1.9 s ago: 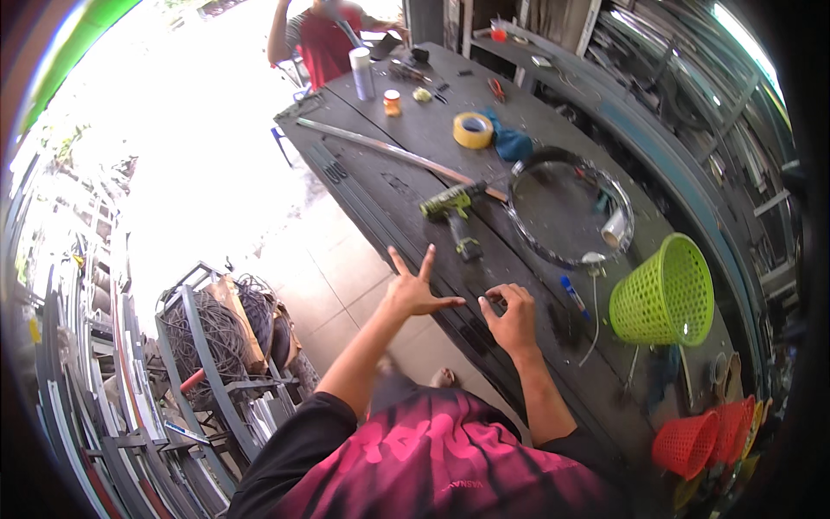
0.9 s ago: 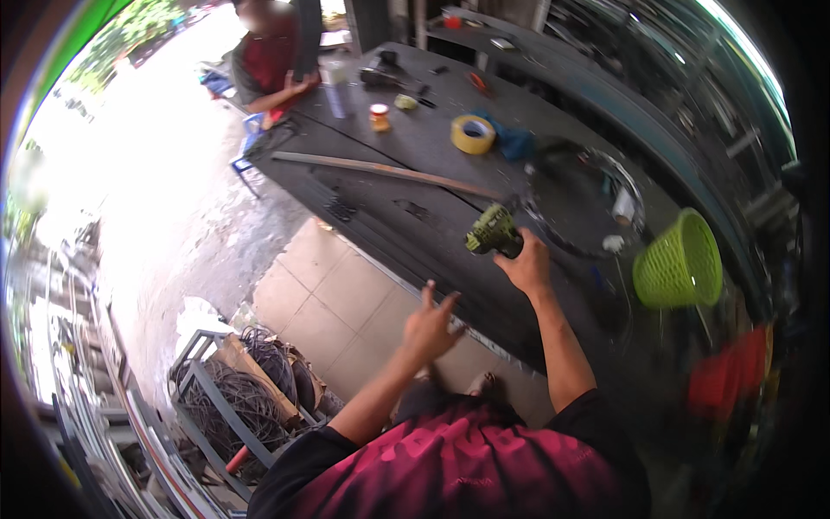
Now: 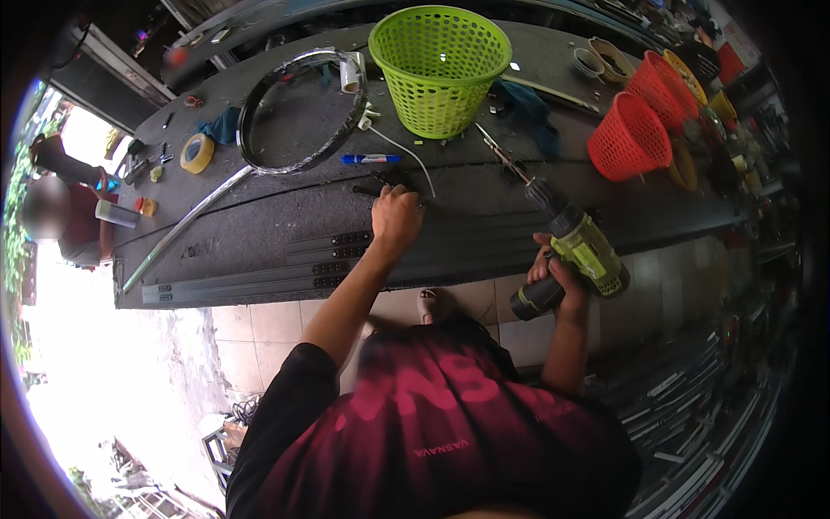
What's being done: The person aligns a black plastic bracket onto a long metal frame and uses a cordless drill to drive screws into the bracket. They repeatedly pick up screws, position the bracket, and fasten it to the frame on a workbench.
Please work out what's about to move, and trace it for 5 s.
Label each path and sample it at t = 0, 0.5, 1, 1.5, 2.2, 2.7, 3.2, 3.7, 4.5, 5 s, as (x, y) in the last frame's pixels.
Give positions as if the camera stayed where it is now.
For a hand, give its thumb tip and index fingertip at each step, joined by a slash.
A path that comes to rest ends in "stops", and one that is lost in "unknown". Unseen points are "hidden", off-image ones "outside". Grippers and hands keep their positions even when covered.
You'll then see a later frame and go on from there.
green cordless drill: (578, 249) (521, 236) (409, 270) (405, 275) (391, 320) (408, 321) (418, 307) (406, 298) (358, 286) (340, 299)
small silver screw: hidden (408, 212) (304, 283) (309, 292) (311, 304) (324, 304) (335, 282) (347, 282) (333, 279) (329, 278)
left hand: (418, 208)/(417, 201) (403, 219)/(403, 219) (296, 292)/(297, 283) (304, 299)/(303, 294) (296, 306)/(298, 300) (310, 307)/(314, 302) (335, 302)/(347, 299) (353, 282)/(351, 278) stops
right hand: (551, 263)/(535, 236) (506, 254)/(492, 227) (417, 298)/(420, 294) (423, 301)/(425, 298) (400, 339)/(391, 328) (413, 338)/(409, 326) (426, 328)/(421, 318) (423, 323)/(420, 311) (401, 316)/(395, 285) (385, 319)/(388, 283)

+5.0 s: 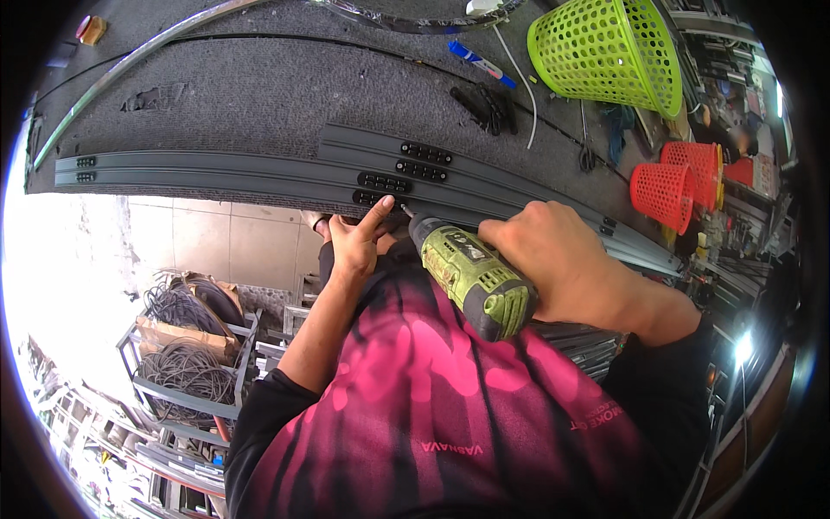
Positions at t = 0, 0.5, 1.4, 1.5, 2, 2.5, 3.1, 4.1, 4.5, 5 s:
green cordless drill: (467, 272) (469, 247) (453, 291) (449, 287) (467, 293) hidden hidden (560, 273) stops
left hand: (388, 200)/(374, 189) (388, 198)/(376, 186) (416, 263)/(415, 239) (465, 262)/(460, 238) (612, 282)/(615, 268) (661, 230)/(665, 226) (644, 217)/(643, 213) (671, 202)/(665, 197) (670, 201)/(667, 201) (673, 203)/(670, 201)
right hand: (491, 296)/(503, 254) (503, 267)/(497, 229) (445, 300)/(449, 300) (436, 296)/(434, 299) (459, 290)/(454, 294) (483, 308)/(475, 307) (537, 300)/(529, 301) (555, 276)/(548, 279) stops

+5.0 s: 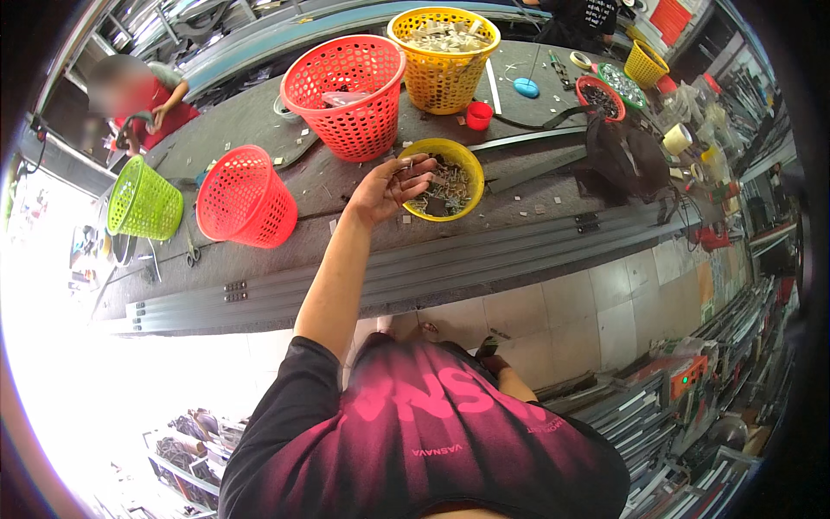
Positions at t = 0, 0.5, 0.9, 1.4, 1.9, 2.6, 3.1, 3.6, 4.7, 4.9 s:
green cordless drill: (486, 350) (486, 339) hidden hidden hidden (294, 360) (297, 376) hidden (208, 355) (187, 353)
handful of small screws: (405, 182) (353, 215) hidden hidden hidden (139, 278) (133, 284) stops
left hand: (403, 159)/(420, 158) (356, 194)/(376, 199) (269, 304)/(279, 315) (170, 300)/(179, 300) (140, 305)/(145, 295) (148, 282)/(151, 273) (145, 285)/(143, 274) (151, 278)/(152, 272) (137, 335)/(140, 332) (134, 336)/(134, 333)
right hand: (476, 360)/(480, 364) (475, 345)/(477, 354) (436, 335)/(444, 343) (360, 341)/(371, 346) (334, 336)/(344, 339) (285, 372)/(296, 376) (293, 389)/(297, 393) (284, 367)/(295, 368) (208, 369)/(213, 356) (188, 369)/(190, 357)

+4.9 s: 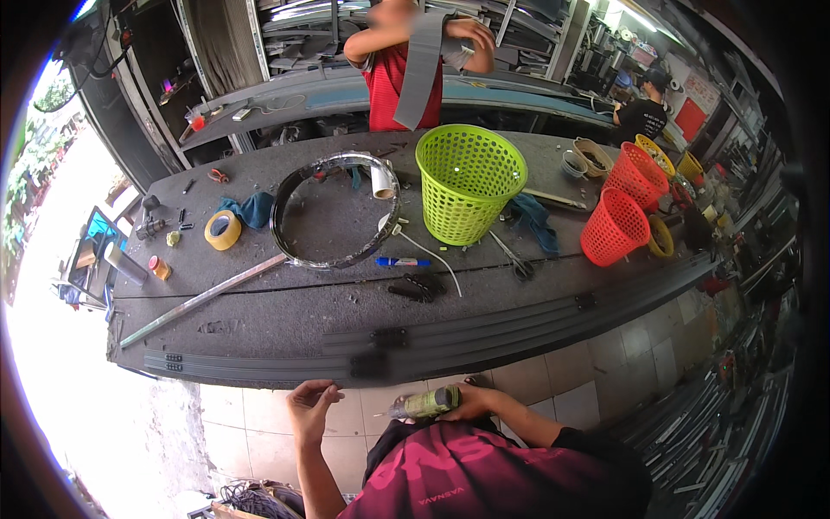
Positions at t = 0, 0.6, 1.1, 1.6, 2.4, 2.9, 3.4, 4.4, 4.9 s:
green cordless drill: (428, 404) (443, 389) (455, 388) (471, 388) (492, 388) (492, 392) (483, 392) (405, 396) (439, 387)
dark-handled scissors: (515, 261) (515, 261) (515, 261) (515, 261) (515, 261) (515, 261) (515, 261) (502, 258) (527, 218)
small silver screw: (338, 388) (356, 381) (359, 378) (363, 401) (386, 377) (396, 361) (396, 357) (352, 365) (368, 360)
left hand: (335, 387)/(333, 382) (349, 383)/(350, 379) (354, 379)/(353, 376) (356, 400)/(359, 398) (353, 396)/(365, 407) (389, 372)/(393, 370) (361, 318)/(359, 312) (357, 369)/(380, 369) (384, 365)/(405, 365)
right hand: (439, 423)/(426, 408) (443, 415)/(429, 400) (446, 413)/(439, 404) (463, 418)/(452, 407) (479, 413)/(470, 406) (479, 411)/(473, 396) (478, 408)/(471, 391) (498, 281)/(512, 261) (516, 231)/(532, 224)

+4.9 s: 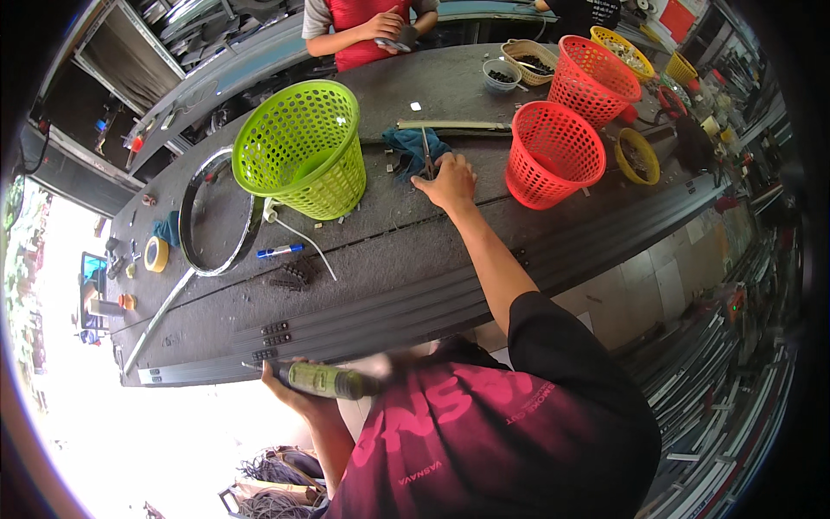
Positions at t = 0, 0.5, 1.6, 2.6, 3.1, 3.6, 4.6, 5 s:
green cordless drill: (322, 380) (462, 270) (571, 310) (413, 330) (356, 344) (341, 386) (323, 367) (318, 361)
small silver screw: (244, 365) hidden (469, 212) (279, 333) (265, 368) (257, 359) (286, 350) (284, 348)
left hand: (260, 367)/(284, 362) (356, 259)/(403, 233) (382, 166)/(376, 165) (261, 349)/(261, 341) (245, 385)/(247, 376) (251, 364)/(258, 358) (283, 355)/(305, 344) (284, 356)/(302, 342)
right hand: (419, 177)/(441, 164) (425, 306)/(418, 296) (538, 321)/(529, 318) (400, 358)/(395, 349) (358, 369)/(355, 357) (339, 412)/(333, 406) (319, 394)/(327, 383) (318, 389)/(325, 379)

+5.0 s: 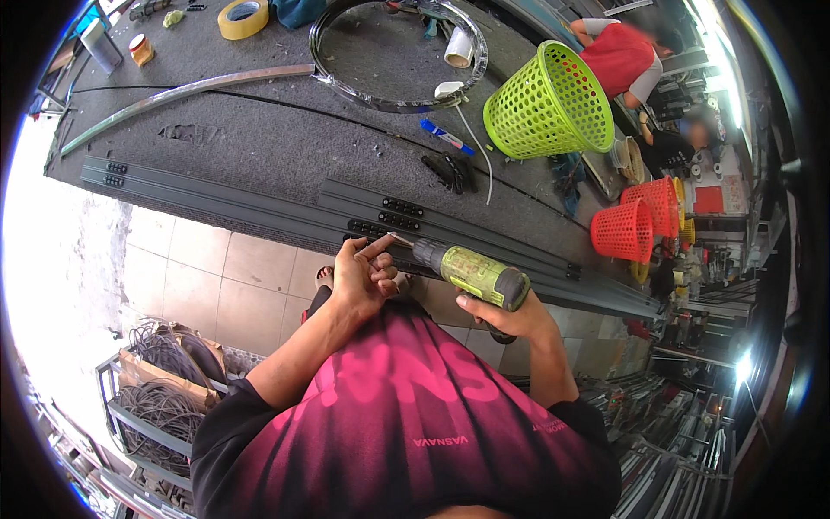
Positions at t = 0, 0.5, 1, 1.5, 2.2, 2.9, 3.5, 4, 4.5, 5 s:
green cordless drill: (473, 272) (475, 266) (469, 242) (462, 239) (458, 254) (461, 254) (457, 270) (445, 259) (511, 286) (505, 297)
left hand: (363, 239)/(393, 235) (367, 246)/(392, 235) (368, 249)/(394, 236) (364, 244)/(353, 235) (368, 227)/(355, 225) (375, 234)/(355, 228) (375, 239)/(364, 236) (375, 232)/(362, 232) (331, 282)/(330, 276) (357, 155)/(360, 137)
right hand: (458, 301)/(459, 293) (462, 295)/(461, 283) (463, 276)/(457, 257) (466, 272)/(460, 259) (460, 293)/(463, 249) (486, 288)/(462, 230) (475, 287)/(473, 254) (479, 277)/(471, 241) (493, 313)/(492, 287) (485, 318)/(489, 286)

